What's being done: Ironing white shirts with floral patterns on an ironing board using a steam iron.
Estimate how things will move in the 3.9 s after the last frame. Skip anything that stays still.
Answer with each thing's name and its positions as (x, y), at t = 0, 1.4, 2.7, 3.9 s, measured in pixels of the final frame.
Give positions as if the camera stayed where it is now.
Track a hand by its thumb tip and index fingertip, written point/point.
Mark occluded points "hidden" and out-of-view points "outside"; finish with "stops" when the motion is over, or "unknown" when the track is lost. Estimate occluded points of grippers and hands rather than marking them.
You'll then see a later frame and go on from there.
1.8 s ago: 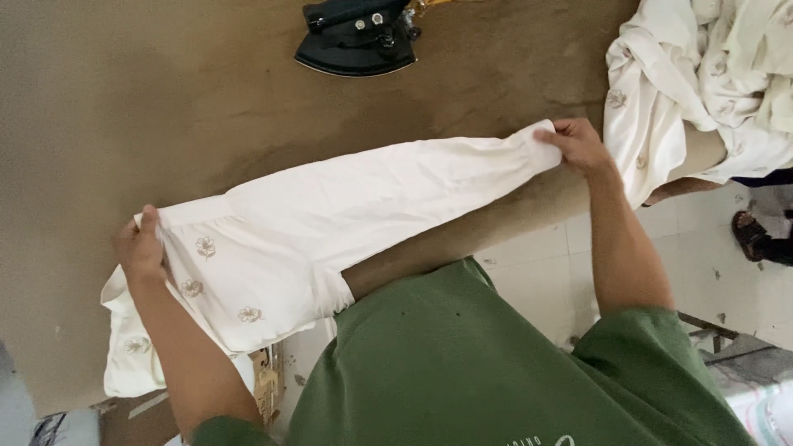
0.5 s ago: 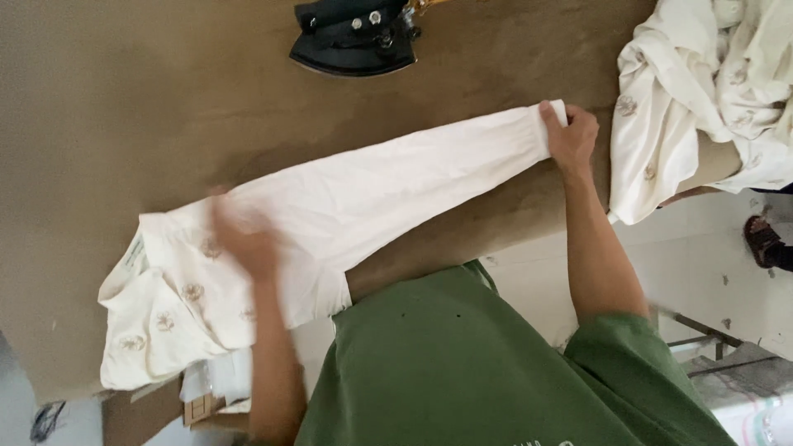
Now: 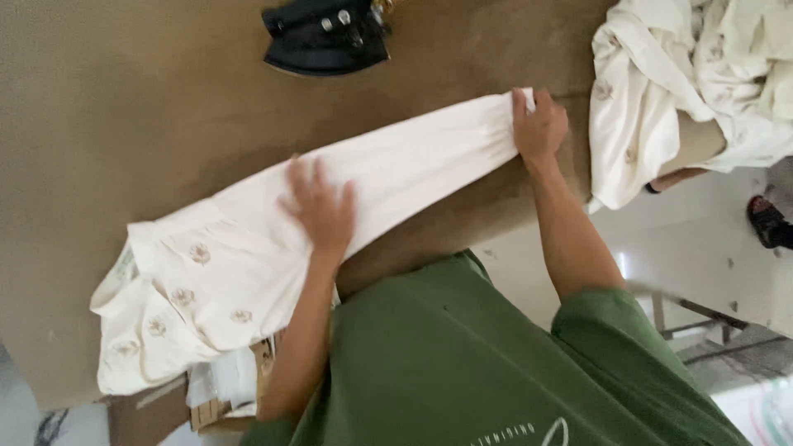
white floral embroidered shirt: (260, 260) (255, 258) (255, 258) (245, 265)
black steam iron with hose: (327, 37) (353, 30) (359, 155) (283, 203)
left hand: (355, 186)/(324, 163) (463, 179)/(440, 147) (171, 253)/(141, 248) (86, 352)/(69, 345)
right hand: (520, 95)/(533, 109) (355, 34)/(368, 21) (321, 154)/(355, 153) (230, 200)/(262, 185)

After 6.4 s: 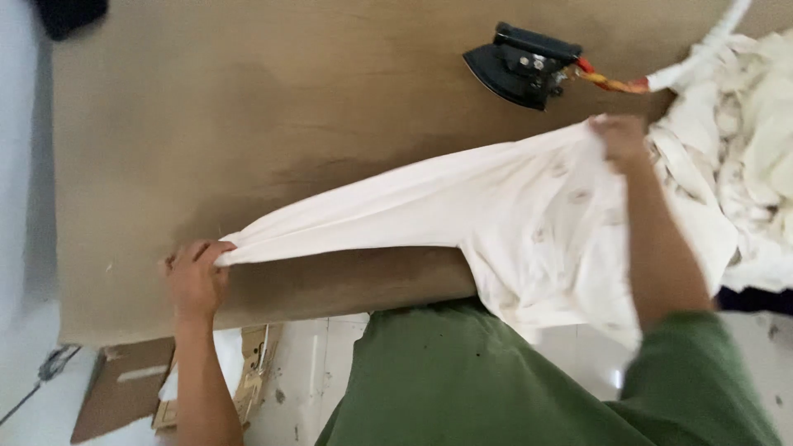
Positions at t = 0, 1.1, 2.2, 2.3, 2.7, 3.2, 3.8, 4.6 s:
white floral embroidered shirt: (545, 229) (532, 203) (514, 191) (507, 206) stops
black steam iron with hose: (520, 67) (507, 62) (423, 239) (395, 250) (253, 252) (252, 253) (380, 197) (444, 89)
left hand: (226, 264)/(231, 251) (238, 241)/(219, 253) (248, 262)/(227, 235) (244, 270)/(225, 236) (200, 274)/(181, 248) (152, 220)/(181, 220) (256, 232)/(253, 218) (326, 187)/(319, 179)
right hand: (596, 118)/(604, 132) (517, 64)/(526, 50) (394, 254)/(420, 235) (359, 266)/(389, 252) (199, 271)/(234, 255) (187, 263)/(208, 262) (335, 176)/(369, 187) (425, 69)/(453, 60)

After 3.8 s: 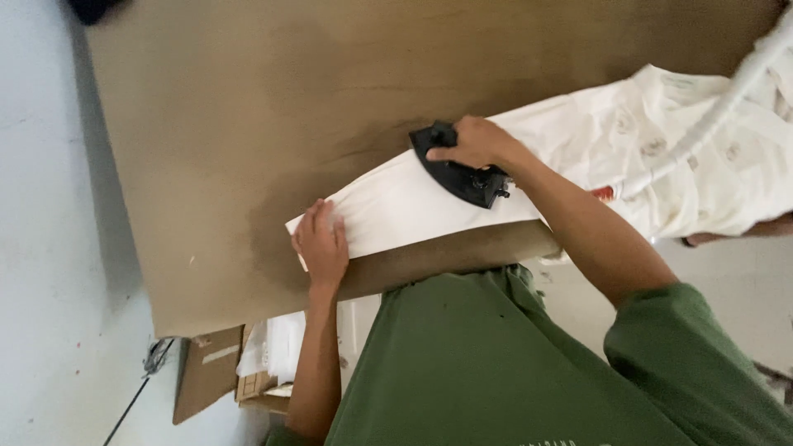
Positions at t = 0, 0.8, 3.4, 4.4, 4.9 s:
white floral embroidered shirt: (601, 155) (601, 155) (474, 176) (467, 189) (475, 185)
black steam iron with hose: (458, 167) (485, 57) (496, 20) stops
left hand: (340, 219)/(332, 205) (405, 164)/(395, 156) (187, 186)/(143, 177) (332, 290)/(318, 292) (378, 201)/(364, 189)
right hand: (424, 151)/(458, 158) (505, 16)/(529, 2) (771, 57)/(788, 40) (653, 215)/(664, 208) (613, 136)/(626, 132)

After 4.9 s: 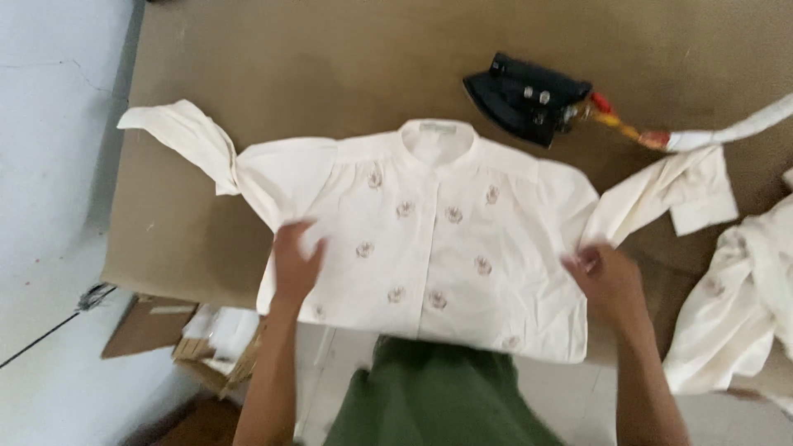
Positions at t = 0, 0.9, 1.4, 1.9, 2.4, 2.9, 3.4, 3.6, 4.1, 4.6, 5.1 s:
white floral embroidered shirt: (428, 254) (428, 254) (428, 254) (428, 254) (417, 260) (396, 259) (393, 270) (396, 263) (408, 246) stops
black steam iron with hose: (523, 99) (528, 112) (446, 131) (427, 102) (484, 169) (446, 263) (414, 213) (375, 195) (337, 278) (313, 260) (526, 336)
left hand: (321, 240)/(311, 226) (403, 132)/(402, 115) (396, 220)/(393, 211) (430, 193)/(433, 166) (436, 180)/(432, 170) (439, 158)/(429, 145) (381, 135)/(373, 135) (381, 133)/(366, 133) (204, 152)/(221, 149) (222, 280)/(243, 278) (497, 283)/(496, 276)
right hand: (558, 263)/(574, 263) (464, 117)/(470, 88) (399, 98)/(431, 89) (384, 62)/(405, 52) (476, 148)/(488, 136) (419, 226)/(454, 222) (363, 177)/(390, 181) (319, 177)/(348, 177) (284, 298)/(307, 281) (255, 270)/(278, 257) (500, 333)/(516, 326)

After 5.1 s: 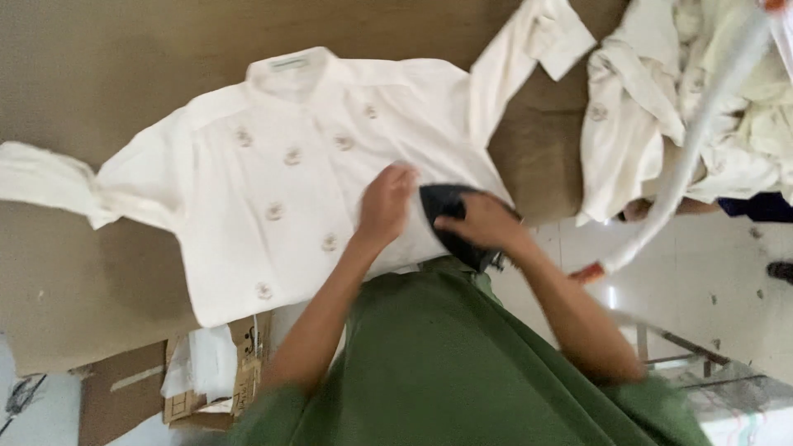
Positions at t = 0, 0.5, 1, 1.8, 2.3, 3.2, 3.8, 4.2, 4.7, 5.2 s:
white floral embroidered shirt: (322, 198) (345, 187) (346, 187) (358, 185) (358, 185) (304, 56) (286, 52) (286, 52) (286, 52) (289, 70)
black steam iron with hose: (468, 223) (521, 193) (469, 141) (463, 202) (539, 130) (522, 95) (522, 95) (522, 95) (531, 89) (553, 63)
left hand: (413, 179)/(413, 175) (506, 91)/(497, 88) (395, 64)/(379, 68) (388, 48)/(377, 47) (286, 179)/(277, 182) outside (173, 31)/(149, 16) (363, 124)/(351, 103) (487, 160)/(477, 138) (481, 158)/(477, 140)
right hand: (436, 225)/(452, 215) (504, 181)/(521, 178) (445, 120)/(466, 126) (437, 215)/(452, 206) (529, 104)/(547, 118) outside outside outside (518, 43)/(545, 47) (488, 147)/(498, 138)

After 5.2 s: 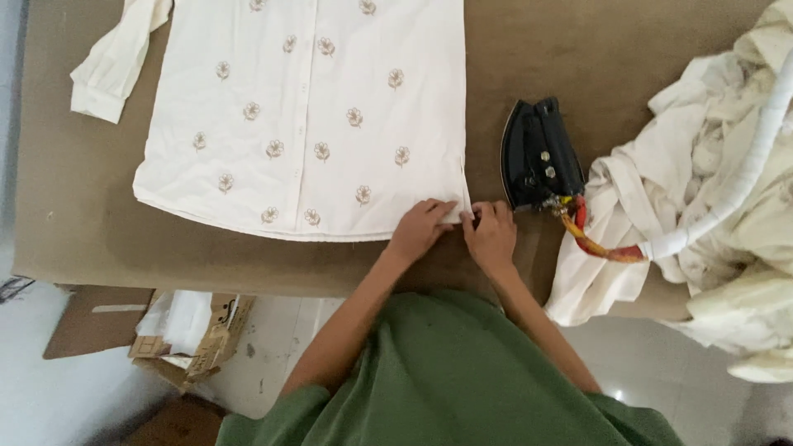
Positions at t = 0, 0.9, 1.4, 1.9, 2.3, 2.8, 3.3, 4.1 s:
black steam iron with hose: (540, 155) (540, 155) (530, 148) (462, 91) (453, 73) (465, 181) (386, 233) (364, 50)
left hand: (450, 222)/(452, 204) (465, 213)/(460, 213) (475, 220)/(476, 218) (478, 219)/(478, 217) (477, 224)/(481, 219) (372, 237)/(355, 207) (309, 255)/(289, 234) (319, 236)/(313, 226)
right hand: (462, 213)/(474, 208) (479, 227)/(482, 224) (521, 169)/(538, 155) (451, 56)/(471, 80) (432, 26)/(462, 25) (439, 155)/(463, 168) (342, 250)/(367, 224) (322, 32)/(351, 38)

